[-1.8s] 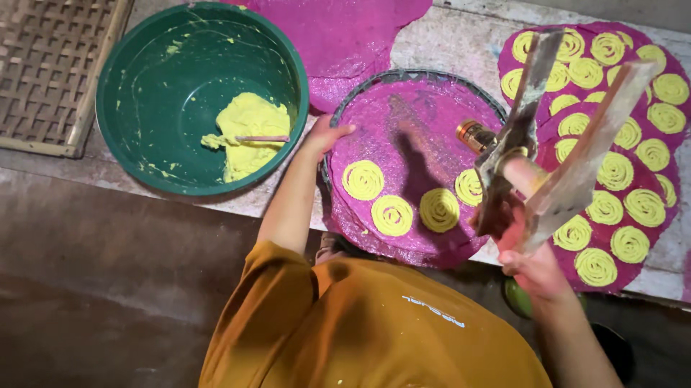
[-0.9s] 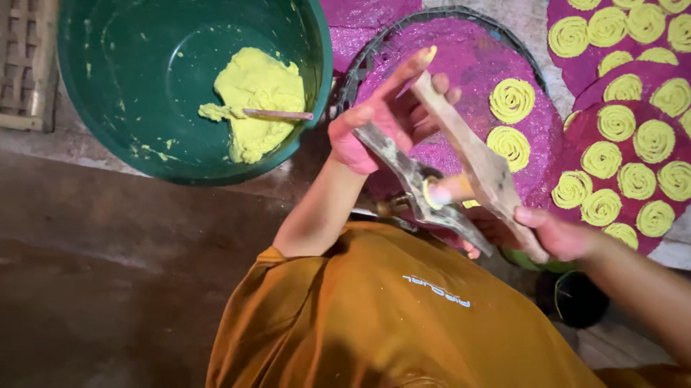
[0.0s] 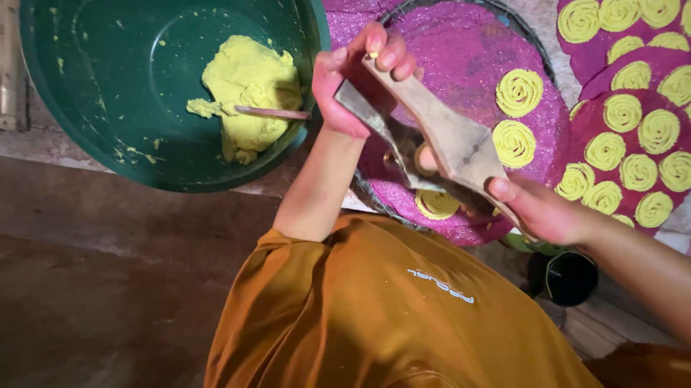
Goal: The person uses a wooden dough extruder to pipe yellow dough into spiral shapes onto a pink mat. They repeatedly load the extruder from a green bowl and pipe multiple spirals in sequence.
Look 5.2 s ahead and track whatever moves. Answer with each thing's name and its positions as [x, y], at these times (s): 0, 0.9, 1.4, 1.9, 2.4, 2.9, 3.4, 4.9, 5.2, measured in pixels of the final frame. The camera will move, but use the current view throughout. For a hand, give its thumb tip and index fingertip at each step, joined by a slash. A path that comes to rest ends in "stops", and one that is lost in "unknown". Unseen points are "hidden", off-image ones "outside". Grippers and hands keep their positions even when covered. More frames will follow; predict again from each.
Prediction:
wooden dough extruder: [441, 149] [479, 151] [439, 156] [465, 118] [496, 116] [555, 97] [445, 143] [471, 150] [430, 131]
small yellow dough spiral: hidden [399, 167] [399, 167] [399, 167] [399, 167] [325, 117] hidden hidden hidden
left hand: [347, 54]/[372, 57] [375, 50]/[411, 54] [331, 48]/[364, 58] outside/[404, 12] [397, 123]/[407, 101] [330, 128]/[327, 98] [337, 48]/[378, 57] [349, 47]/[393, 68] [310, 27]/[360, 50]
right hand: [501, 181]/[479, 195] [546, 187]/[514, 204] [501, 191]/[474, 215] [518, 154]/[504, 171] [555, 164]/[507, 167] [597, 162]/[531, 135] [499, 161]/[474, 190] [529, 176]/[519, 197] [491, 164]/[475, 178]

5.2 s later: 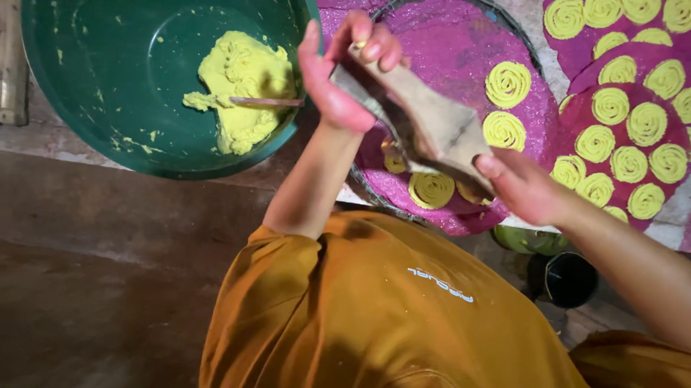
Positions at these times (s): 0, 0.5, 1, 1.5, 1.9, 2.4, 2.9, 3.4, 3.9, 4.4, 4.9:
wooden dough extruder: [426, 127] [462, 125] [443, 156] [457, 109] [424, 103] [372, 123] [396, 147] [492, 152] [579, 172] [576, 178] [567, 182]
left hand: [311, 25]/[358, 48] [353, 24]/[397, 42] [331, 56]/[371, 76] outside/[391, 22] outside/[350, 16] outside/[274, 31] [332, 161]/[324, 123] [345, 187]/[340, 171] [375, 202]/[379, 199] [409, 222]/[409, 216] [436, 217]/[431, 205]
right hand: [487, 161]/[472, 176] [514, 157]/[503, 178] [497, 177]/[486, 210] [508, 142]/[502, 163] [473, 135]/[465, 151] [439, 154]/[420, 165] [464, 184]/[435, 190] [539, 206]/[486, 193] [615, 226]/[547, 200] [612, 230]/[543, 210] [596, 232]/[532, 215]

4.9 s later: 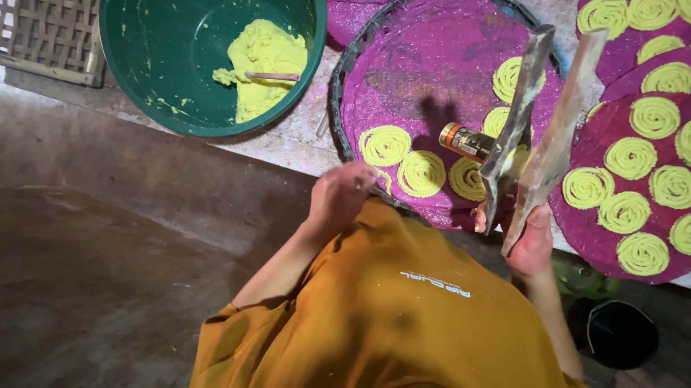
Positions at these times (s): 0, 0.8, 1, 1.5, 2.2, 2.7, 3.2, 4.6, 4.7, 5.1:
wooden dough extruder: [524, 156] [249, 162] [245, 159] [250, 152] [253, 152] [252, 151] [252, 150] [199, 120] [238, 91] [583, 138]
yellow dough spiral with loose tail: [385, 145] [385, 145] [385, 145] [385, 145] [385, 145] [385, 145] [385, 145] [385, 145] [386, 151] [388, 172]
left hand: [378, 179]/[376, 168] [274, 143]/[267, 127] [273, 139]/[266, 123] [276, 135]/[269, 119] [280, 134]/[273, 119] [279, 133]/[273, 118] [279, 132]/[272, 117] [204, 124]/[198, 102] [251, 111]/[244, 81] [370, 182]/[391, 144]
right hand: [545, 210]/[491, 194] [370, 192]/[375, 179] [357, 193]/[356, 181] [373, 191]/[376, 182] [390, 173]/[389, 164] [382, 189]/[387, 184] [375, 191]/[374, 181] [280, 121]/[253, 89] [320, 162]/[303, 117] [515, 211]/[547, 176]

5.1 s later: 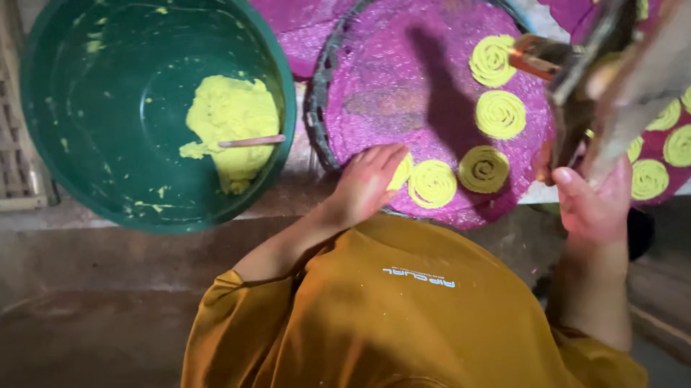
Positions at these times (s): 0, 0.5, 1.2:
wooden dough extruder: [605, 86] [546, 96] [414, 119]
left hand: [394, 191]/[405, 148] [270, 116]/[264, 77] [298, 67]/[337, 81]
right hand: [557, 176]/[577, 132] [574, 170]/[533, 143] [458, 129]/[464, 146]

